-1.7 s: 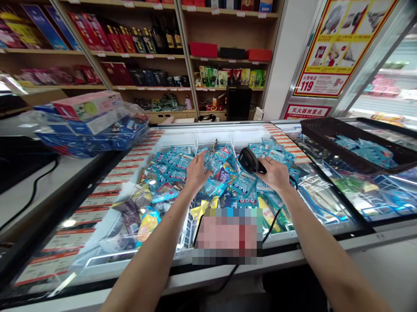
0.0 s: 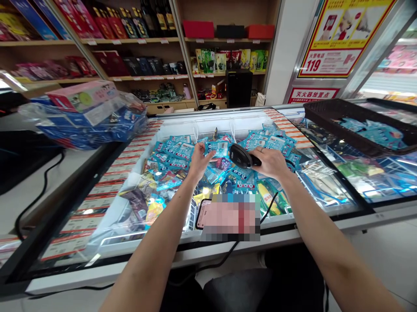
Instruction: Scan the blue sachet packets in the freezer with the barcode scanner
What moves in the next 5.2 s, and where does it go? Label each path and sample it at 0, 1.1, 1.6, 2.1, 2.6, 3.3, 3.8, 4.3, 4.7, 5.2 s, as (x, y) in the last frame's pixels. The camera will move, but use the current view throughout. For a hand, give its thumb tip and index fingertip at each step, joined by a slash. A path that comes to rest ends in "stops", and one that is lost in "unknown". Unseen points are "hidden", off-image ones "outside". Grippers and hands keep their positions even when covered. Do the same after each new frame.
blue sachet packet: hidden (218, 150) (213, 150) (203, 152) hidden hidden hidden hidden hidden hidden

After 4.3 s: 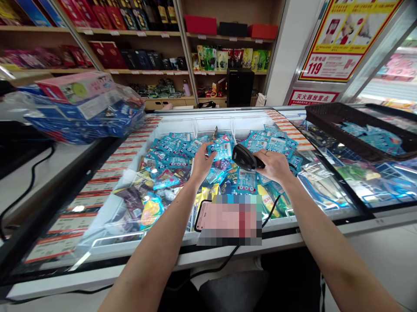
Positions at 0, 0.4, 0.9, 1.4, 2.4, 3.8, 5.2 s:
blue sachet packet: (222, 151) (221, 151) (220, 151) (207, 146) (201, 146) hidden hidden
blue sachet packet: (246, 181) (246, 181) (246, 181) (246, 181) (246, 181) (226, 160) (219, 152)
left hand: (215, 152)/(214, 145) (215, 153)/(214, 145) (215, 153)/(214, 145) (208, 152)/(204, 139) (215, 154)/(216, 146) (230, 165)/(223, 151) (218, 155)/(217, 145)

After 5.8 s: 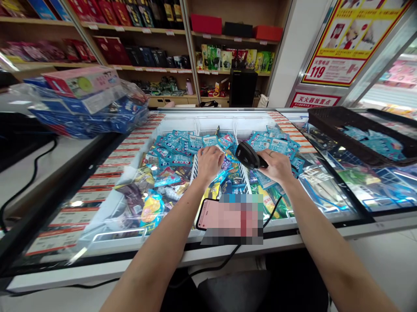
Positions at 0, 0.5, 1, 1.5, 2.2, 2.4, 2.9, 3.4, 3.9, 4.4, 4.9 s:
black handheld barcode scanner: (249, 156) (254, 151) (256, 147) (254, 151) (258, 146) (258, 146) (257, 146) (252, 152) (250, 155) stops
blue sachet packet: hidden hidden hidden hidden hidden (256, 167) (247, 159) (226, 147) (224, 145) stops
left hand: (224, 155)/(225, 155) (221, 153)/(218, 151) (229, 153)/(225, 147) (230, 154)/(227, 148) (248, 167)/(243, 163) (263, 177)/(254, 163) (243, 163)/(237, 157) (223, 152)/(220, 148) (221, 149)/(219, 145) stops
right hand: (259, 162)/(256, 154) (263, 159)/(262, 150) (263, 156)/(263, 147) (262, 158)/(262, 150) (265, 154)/(265, 146) (265, 155)/(266, 145) (265, 156)/(265, 147) (261, 159)/(260, 151) (261, 161)/(258, 153) (259, 163)/(256, 156) (258, 164)/(256, 156)

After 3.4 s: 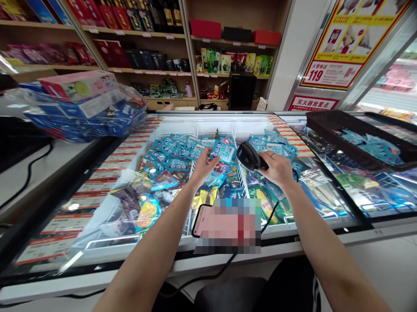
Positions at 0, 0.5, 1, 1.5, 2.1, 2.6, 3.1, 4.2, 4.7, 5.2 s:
black handheld barcode scanner: (250, 157) (248, 160) (246, 162) (246, 162) (249, 159) (252, 157) (261, 149) (265, 147) stops
blue sachet packet: (223, 152) (221, 150) (219, 150) (219, 151) (210, 149) (205, 153) hidden hidden hidden hidden
blue sachet packet: hidden hidden hidden hidden hidden hidden hidden (249, 151) (248, 154) (240, 155)
left hand: (221, 157)/(218, 152) (218, 154)/(216, 150) (217, 154)/(215, 149) (216, 154)/(215, 149) (209, 154)/(203, 145) (218, 161)/(222, 160) (206, 159)/(211, 157) (241, 160)/(244, 149) (238, 166)/(242, 158) (236, 162)/(234, 149)
right hand: (259, 164)/(257, 156) (258, 166)/(255, 159) (256, 169)/(254, 161) (256, 169)/(254, 162) (259, 167)/(256, 159) (260, 164)/(260, 156) (266, 159)/(269, 150) stops

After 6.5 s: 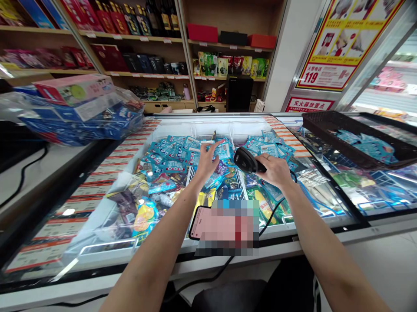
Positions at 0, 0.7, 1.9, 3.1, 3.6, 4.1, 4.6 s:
black handheld barcode scanner: (248, 161) (247, 162) (248, 160) (260, 151) (259, 152) (262, 155) (267, 156)
blue sachet packet: (222, 151) (223, 151) (223, 150) (195, 147) hidden hidden hidden
left hand: (218, 157)/(221, 143) (222, 158)/(222, 144) (218, 157)/(222, 143) (203, 155)/(209, 153) (214, 157)/(217, 153) (215, 156)/(216, 152) (230, 161)/(234, 153)
right hand: (257, 168)/(255, 161) (257, 168)/(255, 161) (257, 167)/(255, 159) (266, 161)/(268, 152) (265, 161)/(267, 153) (269, 163)/(269, 154) (273, 165)/(273, 156)

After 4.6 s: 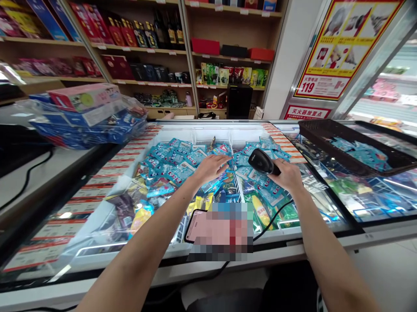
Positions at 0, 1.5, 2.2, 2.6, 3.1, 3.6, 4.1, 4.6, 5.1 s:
black handheld barcode scanner: (263, 162) (252, 169) (250, 171) (252, 168) (261, 164) (265, 162) (262, 163) (260, 164) (259, 165)
blue sachet packet: (233, 161) (222, 160) (222, 159) (216, 156) (205, 160) hidden hidden hidden hidden
blue sachet packet: hidden hidden hidden hidden hidden (242, 168) (237, 166) (227, 164) (213, 156)
left hand: (227, 167)/(232, 159) (217, 165)/(218, 153) (218, 165)/(220, 152) (212, 163)/(211, 149) (217, 163)/(217, 162) (232, 180)/(241, 173) (230, 176)/(235, 171) (229, 173)/(226, 158) (213, 157)/(206, 152)
right hand: (269, 171)/(269, 163) (260, 177)/(259, 168) (258, 179)/(257, 170) (262, 176)/(260, 168) (268, 173)/(269, 165) (270, 172)/(273, 163) (268, 173)/(271, 164) (266, 174)/(268, 165) (264, 175)/(266, 166)

